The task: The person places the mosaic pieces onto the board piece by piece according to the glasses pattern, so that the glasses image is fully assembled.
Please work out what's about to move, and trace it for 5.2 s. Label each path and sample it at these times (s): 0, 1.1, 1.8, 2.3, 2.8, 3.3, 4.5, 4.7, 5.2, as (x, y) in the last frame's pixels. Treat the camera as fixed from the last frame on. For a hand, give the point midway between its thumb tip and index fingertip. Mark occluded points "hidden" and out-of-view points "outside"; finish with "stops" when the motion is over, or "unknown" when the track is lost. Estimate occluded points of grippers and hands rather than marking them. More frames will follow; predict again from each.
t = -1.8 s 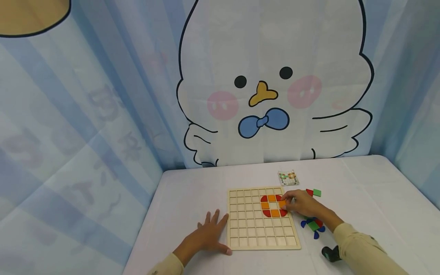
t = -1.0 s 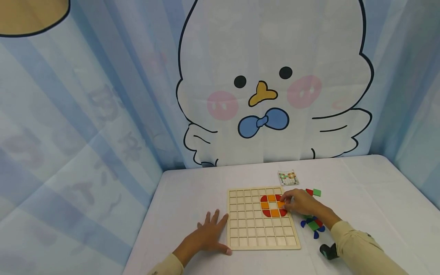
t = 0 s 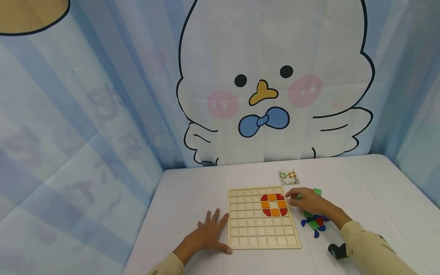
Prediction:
right hand: (286, 200) (316, 213) stops

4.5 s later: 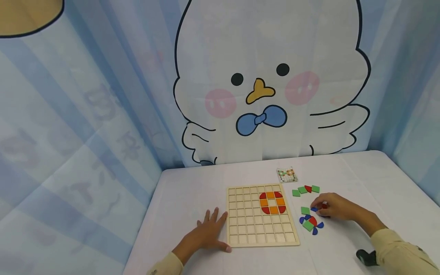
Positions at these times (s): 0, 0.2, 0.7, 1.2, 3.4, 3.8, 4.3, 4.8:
blue semicircle tile: (314, 209) (314, 210) (314, 209) hidden (283, 217) stops
right hand: (313, 211) (313, 211) (313, 211) (309, 210) (285, 217) (284, 217) (302, 216) (316, 223)

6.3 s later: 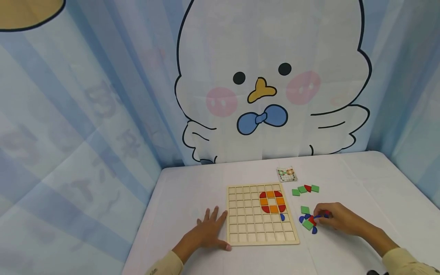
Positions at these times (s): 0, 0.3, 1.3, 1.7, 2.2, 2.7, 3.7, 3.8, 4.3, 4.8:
blue semicircle tile: (318, 217) (311, 217) (291, 221) (286, 222) (287, 223) stops
right hand: (314, 220) (307, 219) (287, 223) (283, 224) (283, 226) (288, 226) (286, 221) (288, 218) (303, 213) (299, 219)

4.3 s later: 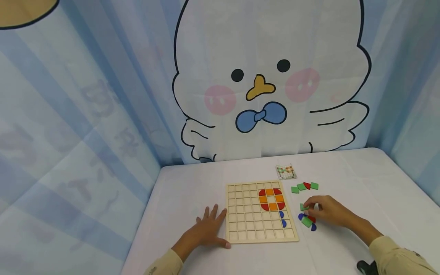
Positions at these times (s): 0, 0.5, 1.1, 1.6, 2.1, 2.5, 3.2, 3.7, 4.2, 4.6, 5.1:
blue semicircle tile: (300, 216) (300, 216) (300, 217) (301, 216) (302, 216) (301, 218) (292, 220) (281, 229) (282, 231) stops
right hand: (302, 210) (298, 217) (297, 218) (297, 220) (296, 220) (295, 222) (287, 222) (277, 232) stops

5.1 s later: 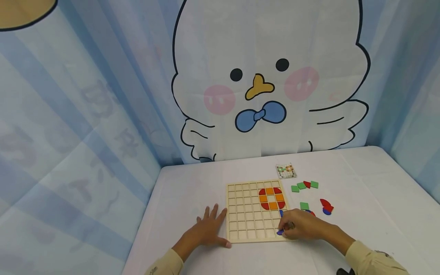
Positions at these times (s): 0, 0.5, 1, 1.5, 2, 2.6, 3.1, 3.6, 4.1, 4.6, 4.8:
green square tile: (314, 184) (314, 184) (314, 184) (314, 184) (315, 183) (315, 184) (314, 185) (300, 184) (281, 188) (264, 196) (259, 197)
right hand: (280, 233) (279, 231) (282, 222) (303, 189) (310, 183) (312, 185) (309, 186) (297, 184) (280, 189) (265, 194) (260, 195)

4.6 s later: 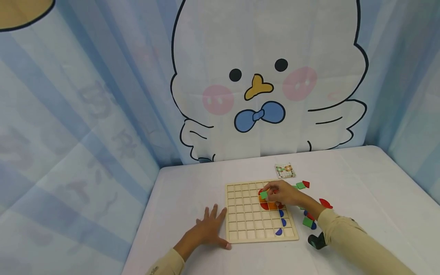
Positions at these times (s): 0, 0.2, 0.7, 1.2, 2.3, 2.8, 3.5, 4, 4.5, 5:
green square tile: (264, 196) (259, 197) (254, 199) stops
green square tile: (300, 186) (300, 186) (300, 186) (300, 186) (300, 185) (300, 186) (301, 186) (299, 186) (284, 185) (264, 188)
right hand: (264, 194) (260, 195) (254, 198) (255, 198) (298, 182) (298, 184) (299, 186) (296, 187) (283, 184) (264, 189)

